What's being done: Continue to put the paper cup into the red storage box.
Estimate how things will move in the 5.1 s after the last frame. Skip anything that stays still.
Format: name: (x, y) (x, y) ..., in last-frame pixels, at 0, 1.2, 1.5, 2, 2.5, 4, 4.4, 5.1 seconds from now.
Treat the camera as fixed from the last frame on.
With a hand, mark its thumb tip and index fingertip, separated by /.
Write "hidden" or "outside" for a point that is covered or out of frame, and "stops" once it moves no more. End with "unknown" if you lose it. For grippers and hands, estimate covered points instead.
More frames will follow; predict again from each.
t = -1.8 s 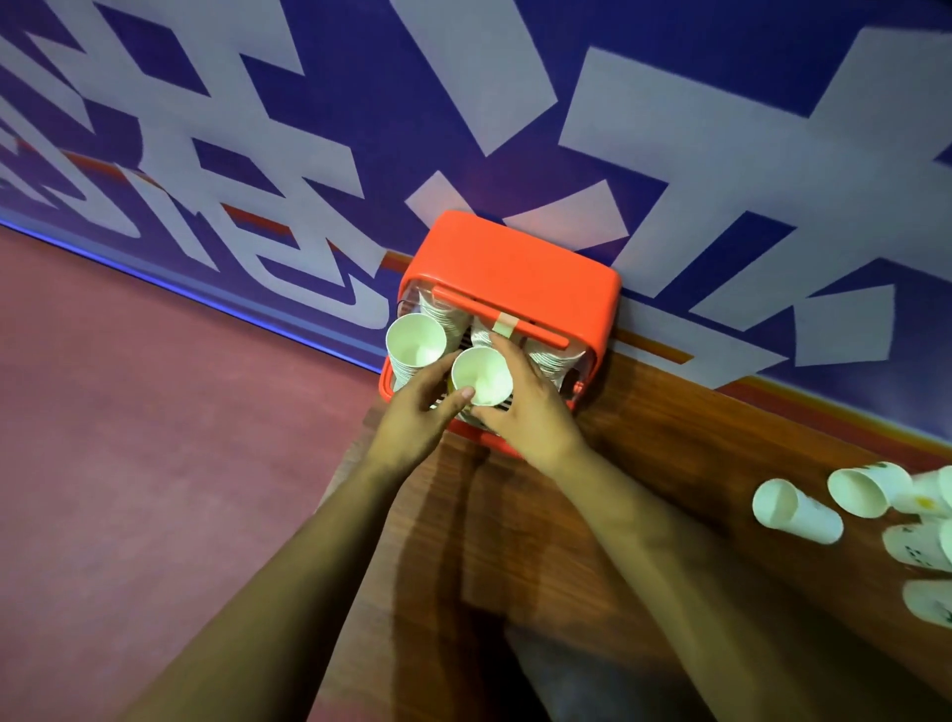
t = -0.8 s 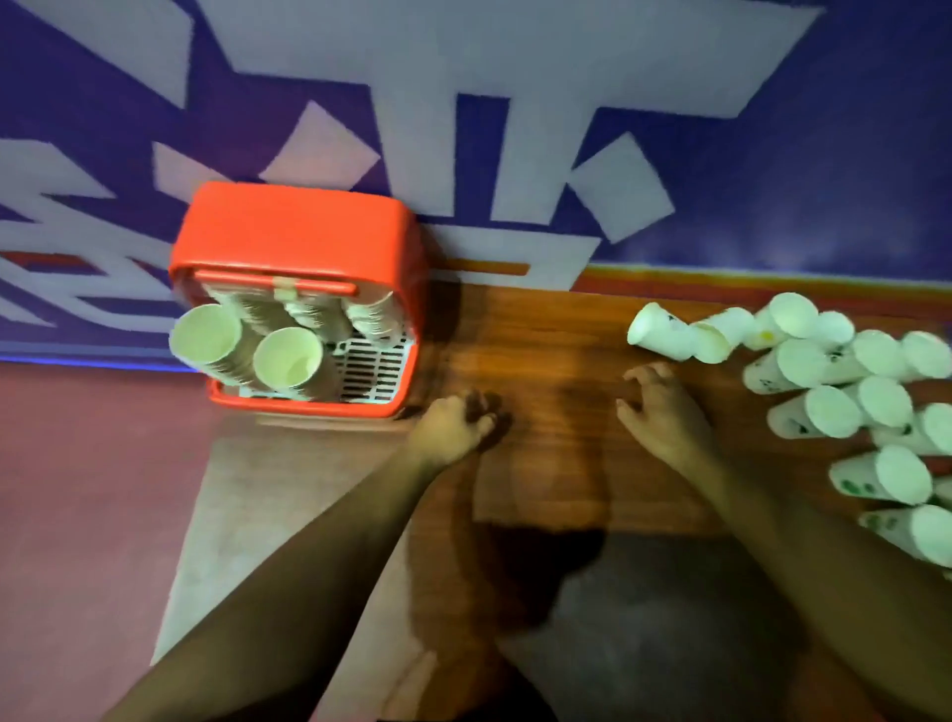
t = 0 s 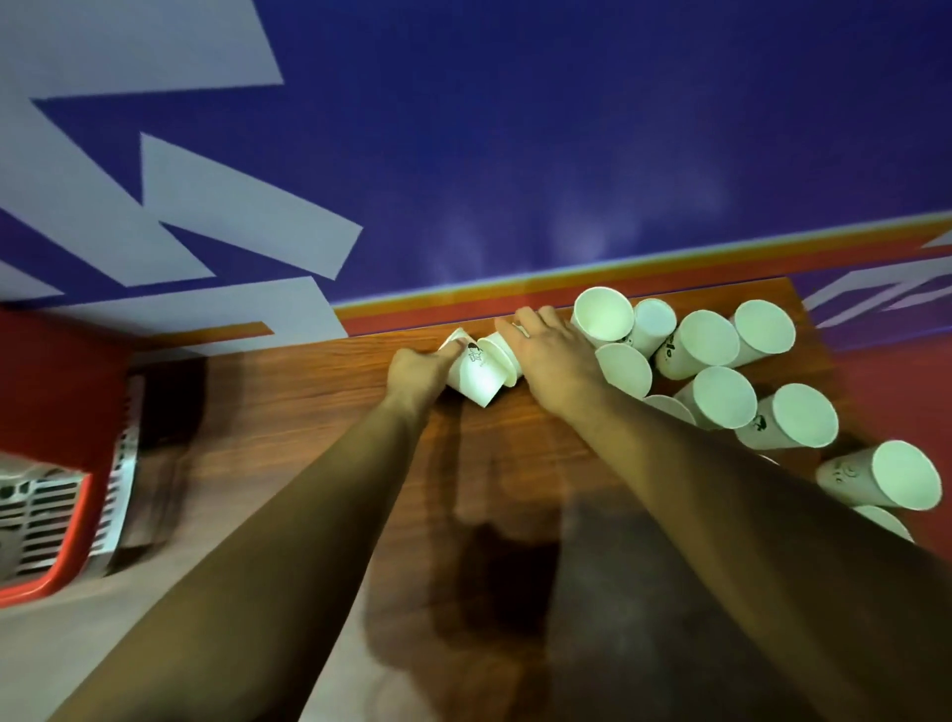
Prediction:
white paper cup with dark print: (473, 369) outside outside outside hidden hidden hidden hidden
white paper cup with green logo: (501, 357) outside outside outside outside outside stops
left hand: (464, 337)/(451, 363) outside outside outside outside outside (283, 623)/(267, 557) outside/(920, 665)
right hand: (533, 350)/(504, 316) outside outside outside outside (108, 621)/(178, 538) (545, 647)/(598, 568) outside

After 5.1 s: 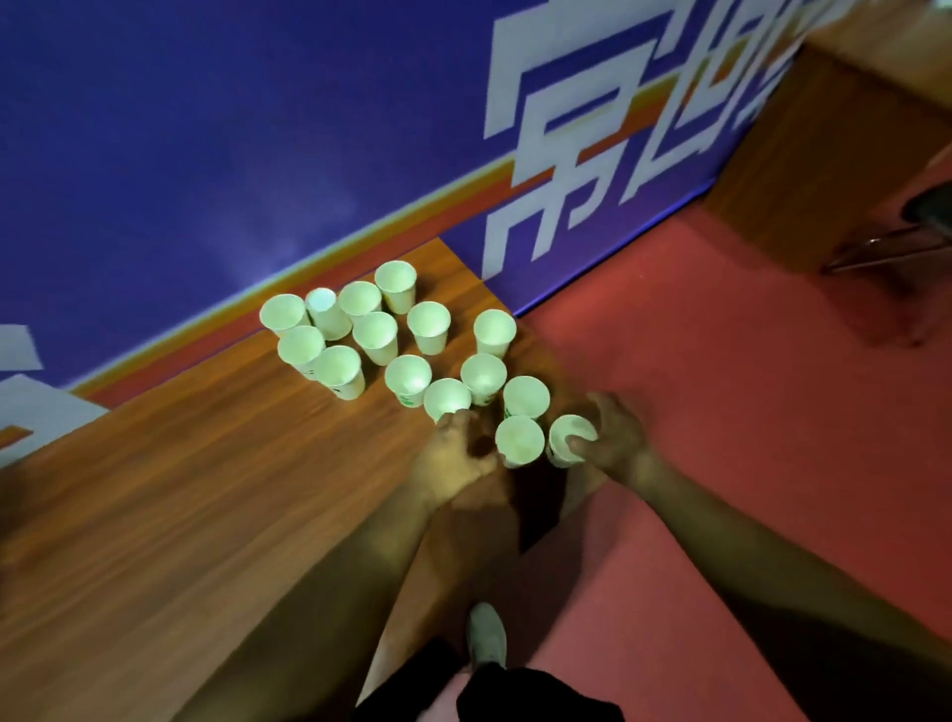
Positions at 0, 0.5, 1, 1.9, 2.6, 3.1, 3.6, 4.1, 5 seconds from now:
white paper cup: (519, 441) (523, 441) (431, 449) outside outside outside outside hidden hidden
white paper cup with dark mark: (571, 439) (563, 440) (508, 447) outside outside outside outside outside outside
left hand: (500, 459)/(477, 423) (535, 467)/(509, 420) (451, 472)/(420, 431) outside outside outside outside outside outside
right hand: (565, 443)/(586, 404) (553, 459)/(572, 417) (503, 469)/(515, 416) outside outside outside outside outside outside

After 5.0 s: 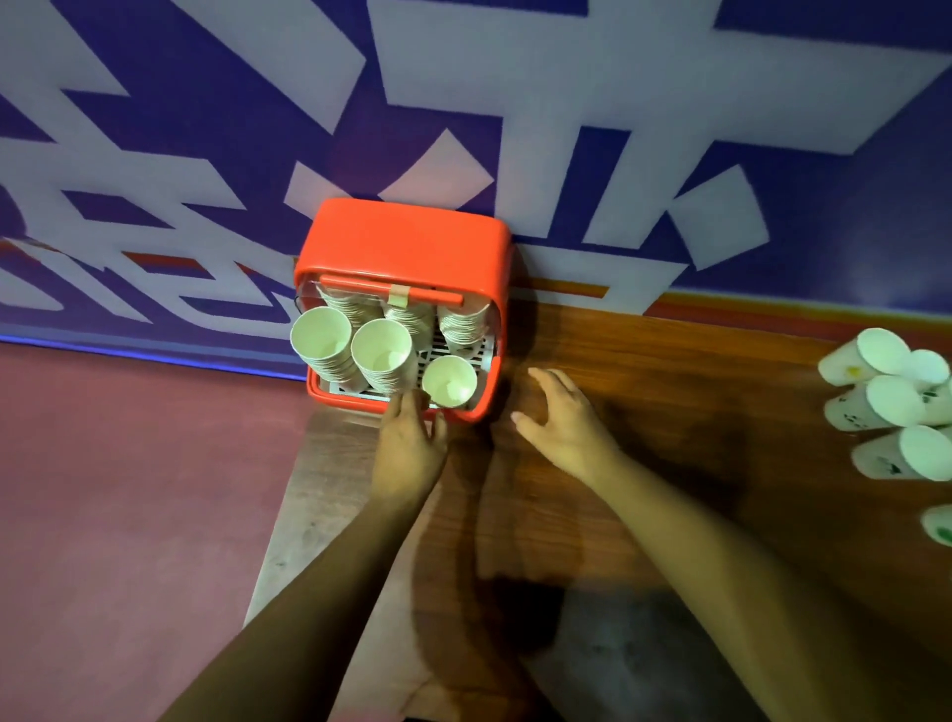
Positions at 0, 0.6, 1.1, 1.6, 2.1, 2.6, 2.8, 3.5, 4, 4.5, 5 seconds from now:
white paper cup with black print: (904, 454) (904, 454) (904, 454) (913, 470) (831, 435) (494, 378) (456, 373) (465, 379) (452, 379) hidden hidden
white paper cup with green spots: outside outside outside outside (917, 468) (650, 383) (581, 373) (535, 364) (484, 356) (462, 374) (459, 372)
left hand: (437, 418)/(428, 403) (865, 491)/(843, 466) outside/(939, 461) (935, 492)/(921, 482) (858, 447)/(839, 445) (525, 411)/(473, 351) (487, 406)/(436, 346) (483, 408)/(447, 356) (452, 387)/(450, 361) (435, 367)/(452, 363) (442, 385)/(439, 360)
right hand: (515, 411)/(531, 363) outside outside outside outside (666, 407)/(689, 354) (588, 391)/(609, 341) (530, 374)/(550, 330) (475, 380)/(496, 326) (456, 399)/(475, 341) (463, 401)/(474, 355)

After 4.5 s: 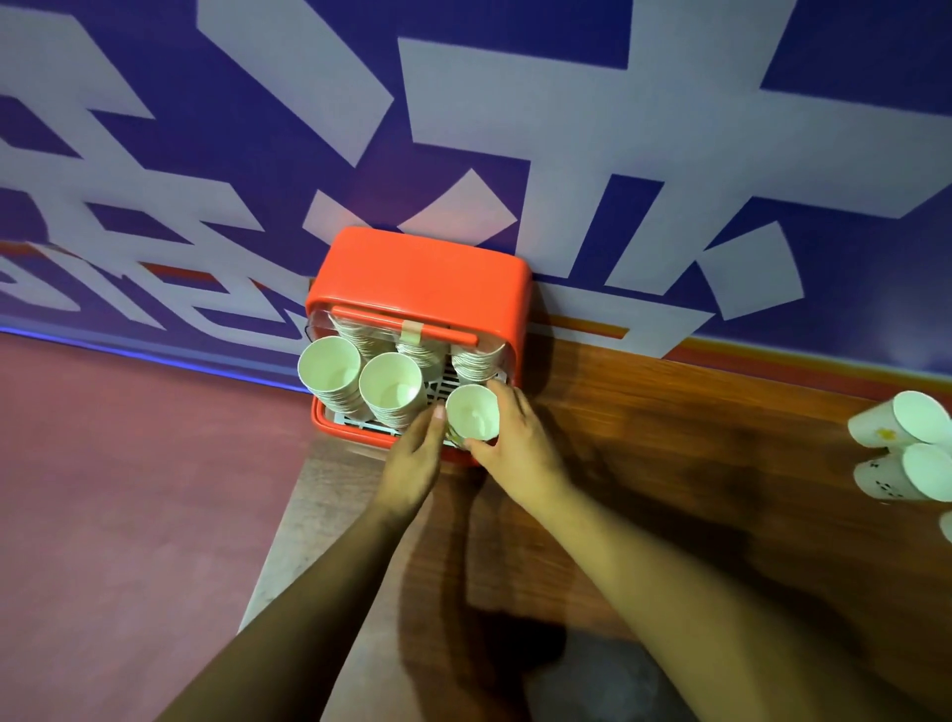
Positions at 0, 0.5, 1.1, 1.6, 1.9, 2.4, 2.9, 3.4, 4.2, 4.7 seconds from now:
white paper cup with yellow print: (900, 421) (900, 421) (900, 421) (900, 421) (900, 421) (891, 420) (810, 408) (522, 428) (476, 408) (458, 409)
white paper cup with black dots: (904, 473) (904, 473) (904, 473) (904, 473) (910, 471) (911, 498) (875, 471) (666, 438) (560, 408) (498, 400)
left hand: (443, 407)/(461, 402) (449, 424)/(448, 396) (573, 466)/(559, 447) (880, 459)/(860, 427) (897, 428)/(907, 401) (874, 428)/(875, 413) (821, 441)/(804, 425) (542, 462)/(502, 390) (490, 444)/(456, 386) (470, 432)/(463, 389)
right hand: (464, 441)/(487, 381) (471, 442)/(485, 393) (712, 498)/(739, 459) outside outside outside (913, 498)/(945, 498) (672, 456)/(696, 413) (553, 419)/(580, 373) (488, 425)/(515, 376)

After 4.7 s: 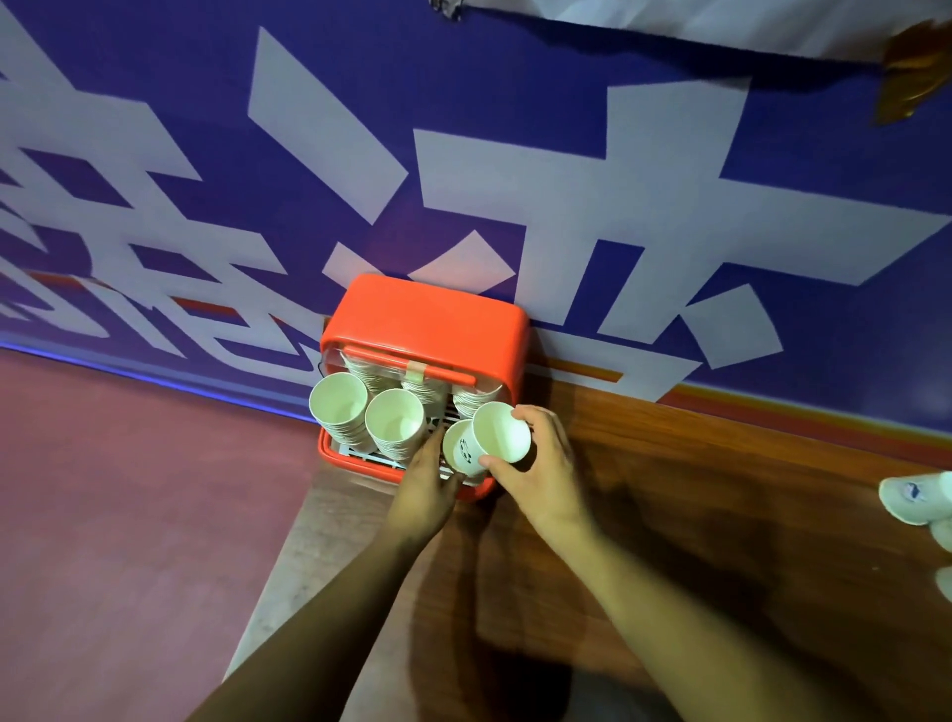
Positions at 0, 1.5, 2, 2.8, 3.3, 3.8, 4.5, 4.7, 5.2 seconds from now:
white paper cup with black dots: (492, 438) (464, 448) stops
white paper cup with green leaves: outside outside outside outside outside outside (931, 649) (733, 583) (463, 441)
white paper cup with green stripes: outside outside outside outside outside outside outside (944, 617) (642, 502)
left hand: (467, 467)/(462, 426) (442, 452)/(447, 436) (528, 521)/(520, 502) unknown
right hand: (482, 462)/(510, 416) (471, 477)/(492, 423) (694, 560)/(720, 527) unknown

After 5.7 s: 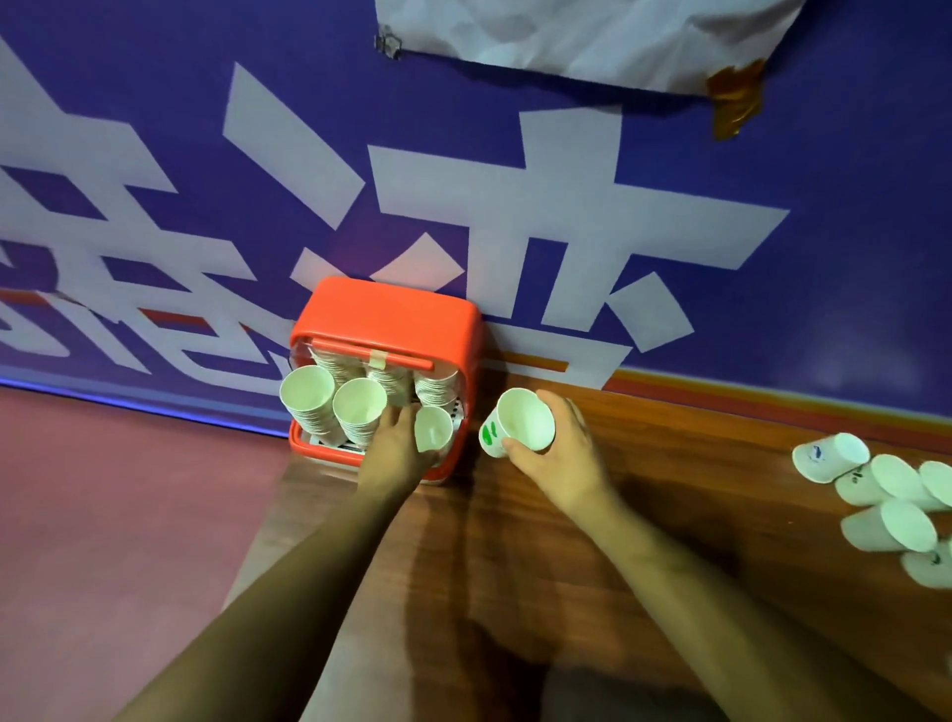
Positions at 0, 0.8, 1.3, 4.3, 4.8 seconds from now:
white paper cup with green stripes: (516, 423) (424, 426) (426, 431) hidden hidden
left hand: (444, 458)/(420, 412) (398, 429)/(411, 424) (410, 450)/(410, 433) unknown
right hand: (504, 442)/(536, 391) (415, 449)/(435, 393) (420, 456)/(440, 404) unknown

